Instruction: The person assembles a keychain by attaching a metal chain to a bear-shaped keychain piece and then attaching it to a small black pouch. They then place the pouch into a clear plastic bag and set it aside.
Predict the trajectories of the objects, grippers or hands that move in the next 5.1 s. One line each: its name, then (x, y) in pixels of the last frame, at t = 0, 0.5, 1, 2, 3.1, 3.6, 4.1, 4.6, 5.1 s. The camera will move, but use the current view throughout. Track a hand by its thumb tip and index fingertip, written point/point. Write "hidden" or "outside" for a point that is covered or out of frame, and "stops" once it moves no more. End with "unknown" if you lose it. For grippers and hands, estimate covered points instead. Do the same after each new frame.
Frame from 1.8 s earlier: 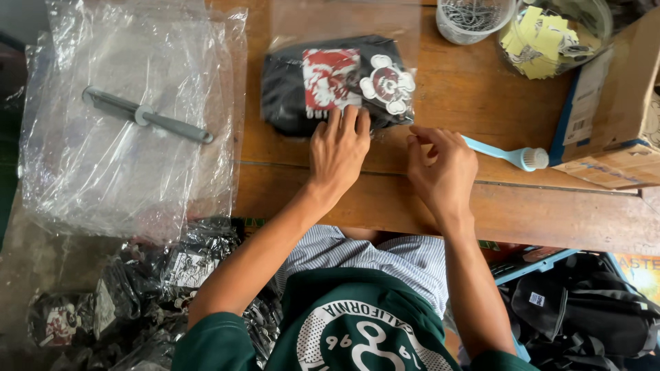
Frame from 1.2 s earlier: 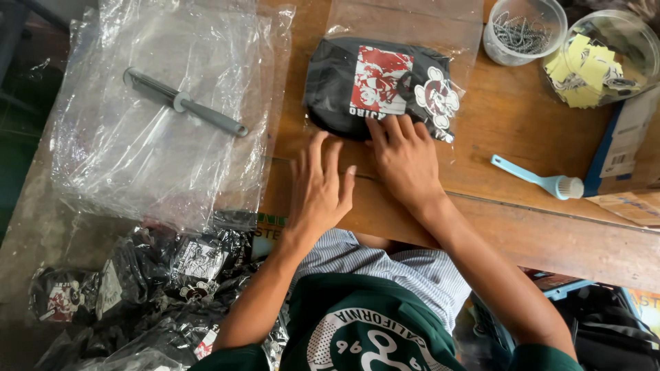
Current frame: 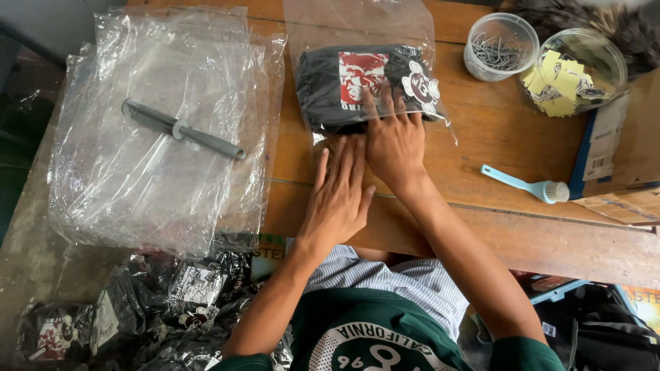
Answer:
black printed pouch with bear keychain: (367, 88) (353, 72) (359, 105) (365, 68) (359, 65) stops
clear plastic bag: (363, 72) (356, 74) (360, 98) (367, 102) (362, 116) stops
small rectangular logo sticker: hidden hidden hidden hidden hidden hidden (632, 40) outside (425, 208)
left hand: (371, 187)/(362, 145) (372, 199)/(365, 167) (380, 196)/(373, 181) (386, 204)/(377, 179) (584, 51)/(579, 61) (523, 62)/(536, 60) (564, 56)/(576, 31) (620, 56)/(605, 36) (374, 205)/(380, 203)
right hand: (357, 136)/(366, 88) (349, 116)/(340, 64) (351, 152)/(339, 97) (352, 113)/(359, 73) (585, 79)/(583, 68) (567, 90)/(565, 78) (587, 72)/(593, 45) (635, 53)/(648, 53) (416, 214)/(412, 212)

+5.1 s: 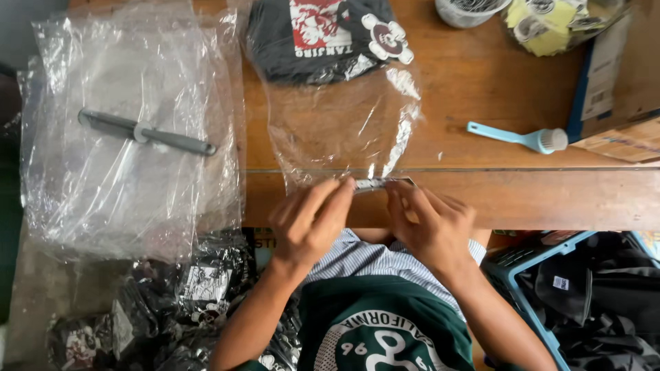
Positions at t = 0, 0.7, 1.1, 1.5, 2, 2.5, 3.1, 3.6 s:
black printed pouch with bear keychain: (325, 36) (312, 34) (298, 31) (316, 31) (342, 50) (354, 133) (343, 113) (349, 99)
clear plastic bag: (338, 103) (328, 91) (314, 94) (328, 90) (342, 91) (352, 142) (345, 120) (349, 109)
small rectangular logo sticker: (379, 184) (286, 40) (288, 36) (307, 38) hidden hidden hidden hidden
left hand: (349, 186)/(355, 183) (289, 166)/(292, 157) (241, 148)/(248, 118) (295, 81)/(255, 74) (266, 64)/(247, 64) (304, 130)/(269, 88) (359, 163)/(374, 110) (360, 158)/(367, 102)
right hand: (397, 189)/(392, 187) (333, 105)/(315, 49) (382, 160)/(370, 136) (383, 83)/(406, 19) (408, 43)/outside (427, 108)/(461, 32) (362, 156)/(365, 109) (360, 153)/(370, 99)

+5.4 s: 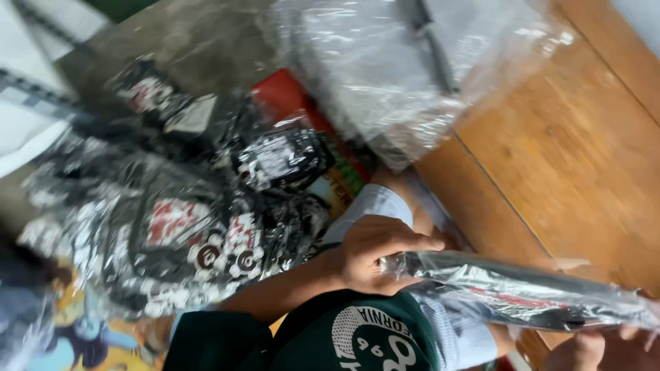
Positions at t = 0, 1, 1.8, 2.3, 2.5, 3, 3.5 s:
black printed pouch with bear keychain: (521, 292) (104, 247) (120, 242) (120, 242) (120, 242) (120, 242) hidden
clear plastic bag: (521, 292) (104, 247) (120, 242) (120, 242) (120, 242) (120, 242) hidden
left hand: (420, 272)/(434, 244) (133, 249)/(105, 239) (252, 207)/(253, 194) (350, 233)/(348, 225) (350, 231)/(348, 225) (400, 269)/(401, 264) (467, 178)/(460, 161)
right hand: (571, 330)/(607, 294) (187, 243)/(171, 217) (283, 241)/(303, 244) (270, 238)/(284, 232) (269, 242)/(280, 232) (301, 258)/(295, 243) (472, 217)/(476, 207)

